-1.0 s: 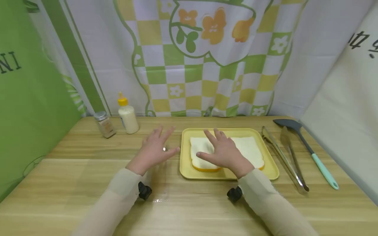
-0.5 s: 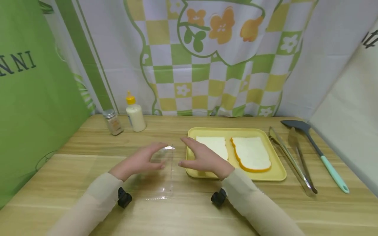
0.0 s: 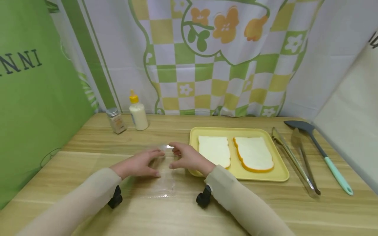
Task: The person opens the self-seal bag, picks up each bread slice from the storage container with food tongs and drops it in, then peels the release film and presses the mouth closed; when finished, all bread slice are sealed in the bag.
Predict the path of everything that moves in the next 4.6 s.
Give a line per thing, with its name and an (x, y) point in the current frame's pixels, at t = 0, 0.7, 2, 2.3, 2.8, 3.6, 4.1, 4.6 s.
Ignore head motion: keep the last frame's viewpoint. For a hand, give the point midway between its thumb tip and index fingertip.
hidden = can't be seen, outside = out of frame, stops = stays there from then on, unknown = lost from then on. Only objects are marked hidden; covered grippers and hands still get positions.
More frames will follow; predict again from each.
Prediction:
clear self-seal plastic bag: (133, 169) (136, 168) (135, 165) (136, 164) (134, 161) stops
left hand: (165, 163) (160, 168) (156, 170) (154, 164) (140, 147) (138, 144) (149, 153) (150, 150)
right hand: (172, 155) (172, 161) stops

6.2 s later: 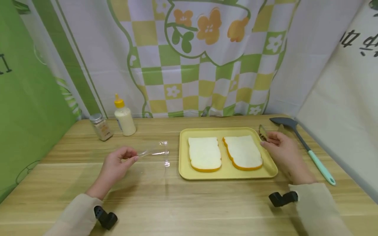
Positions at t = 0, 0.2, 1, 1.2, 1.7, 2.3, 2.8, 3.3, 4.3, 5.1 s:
metal food tongs: (282, 155) (282, 155) (283, 156) (283, 156) (282, 145) (257, 144) (241, 149) (238, 149) (214, 149) (205, 172)
white bread slice with orange crust: (205, 154) (205, 154) (205, 154) (205, 154) (205, 154) (205, 154) (205, 154) (205, 154) (193, 146) (190, 146)
left hand: (141, 155) (140, 155) (139, 154) (140, 154) (140, 154) (140, 154) (140, 154) (142, 152) (142, 148) (140, 147)
right hand: (265, 136) (281, 138) (285, 149) (286, 150) (283, 142) (258, 141) (240, 145) (238, 147) (215, 149) (206, 170)

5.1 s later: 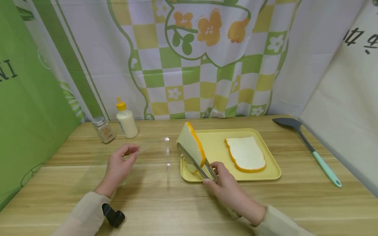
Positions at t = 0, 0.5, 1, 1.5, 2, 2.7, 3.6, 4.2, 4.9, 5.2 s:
clear self-seal plastic bag: (128, 165) (128, 165) (129, 166) (130, 166) (132, 168) (134, 170) (134, 169) (141, 169) (146, 168) (149, 168)
metal food tongs: (207, 174) (211, 168) (222, 159) (215, 171) (205, 174) (200, 175) (202, 179) (195, 176) (187, 174) (187, 173)
white bread slice with orange crust: (191, 147) (192, 146) (195, 142) (183, 161) (172, 169) (169, 169) (171, 171) (163, 171) (157, 169) (157, 169)
left hand: (141, 149) (141, 149) (143, 150) (144, 151) (150, 155) (155, 159) (153, 155) (159, 157) (164, 157) (170, 159)
right hand: (208, 172) (212, 169) (224, 157) (217, 169) (206, 174) (203, 176) (204, 178) (196, 176) (188, 175) (188, 174)

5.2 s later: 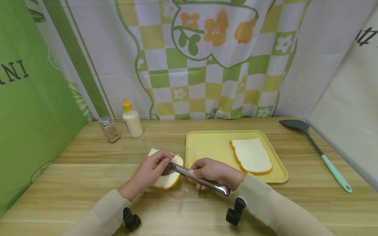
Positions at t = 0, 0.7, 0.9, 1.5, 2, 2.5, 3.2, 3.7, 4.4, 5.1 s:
clear self-seal plastic bag: (154, 168) (153, 169) (153, 169) (155, 169) (156, 167) (162, 167) (162, 170) (160, 170) (160, 174) (160, 169)
metal food tongs: (191, 174) (191, 175) (191, 176) (187, 174) (187, 170) (180, 169) (179, 169) (179, 171) (174, 173) (179, 167)
white bread slice with orange crust: (162, 169) (160, 169) (160, 169) (155, 165) (157, 159) (152, 157) (150, 157) (148, 160) (143, 165) (149, 165)
left hand: (175, 159) (176, 161) (176, 161) (178, 161) (173, 161) (182, 162) (177, 155) (173, 163) (175, 163) (169, 155)
right hand: (192, 175) (195, 177) (196, 177) (191, 174) (191, 172) (184, 170) (183, 171) (183, 173) (179, 173) (184, 168)

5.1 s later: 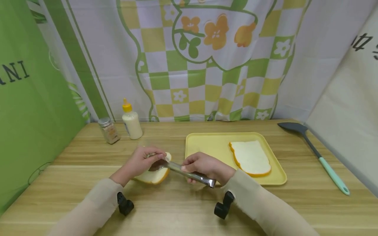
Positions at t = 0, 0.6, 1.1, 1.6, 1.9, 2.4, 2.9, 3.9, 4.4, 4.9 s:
metal food tongs: (179, 169) (178, 171) (182, 164) (180, 154) (190, 158) (204, 175) (203, 165) (200, 170) (196, 170) (201, 167)
white bread slice with orange crust: (149, 167) (147, 168) (151, 166) (146, 168) (151, 171) (151, 175) (149, 172) (143, 168) (143, 167) (147, 167)
left hand: (168, 156) (174, 159) (169, 152) (164, 145) (161, 145) (165, 148) (171, 152) (172, 155) (174, 155) (164, 153)
right hand: (184, 169) (182, 170) (185, 164) (185, 154) (196, 159) (211, 175) (207, 165) (207, 170) (201, 170) (207, 167)

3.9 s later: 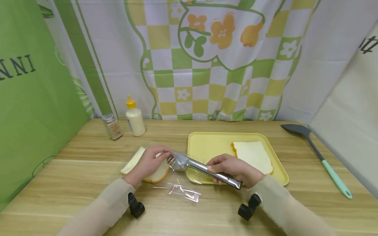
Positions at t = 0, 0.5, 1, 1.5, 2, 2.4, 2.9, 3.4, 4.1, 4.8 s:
clear self-seal plastic bag: (162, 170) (163, 170) (163, 168) (158, 163) (157, 164) (156, 164) (156, 166) stops
metal food tongs: (203, 168) (199, 169) (203, 166) (236, 159) (277, 155) (293, 156) (285, 154) (288, 156) (268, 150) (258, 167)
white bread slice with orange crust: (252, 159) (252, 159) (252, 159) (252, 159) (252, 159) (252, 159) (252, 159) (252, 159) (243, 152) (231, 154)
left hand: (175, 153) (177, 153) (167, 150) (161, 147) (161, 148) (161, 147) (161, 149) stops
right hand: (209, 169) (203, 169) (209, 167) (242, 160) (282, 156) (298, 156) (289, 155) (293, 156) (270, 148) (263, 170)

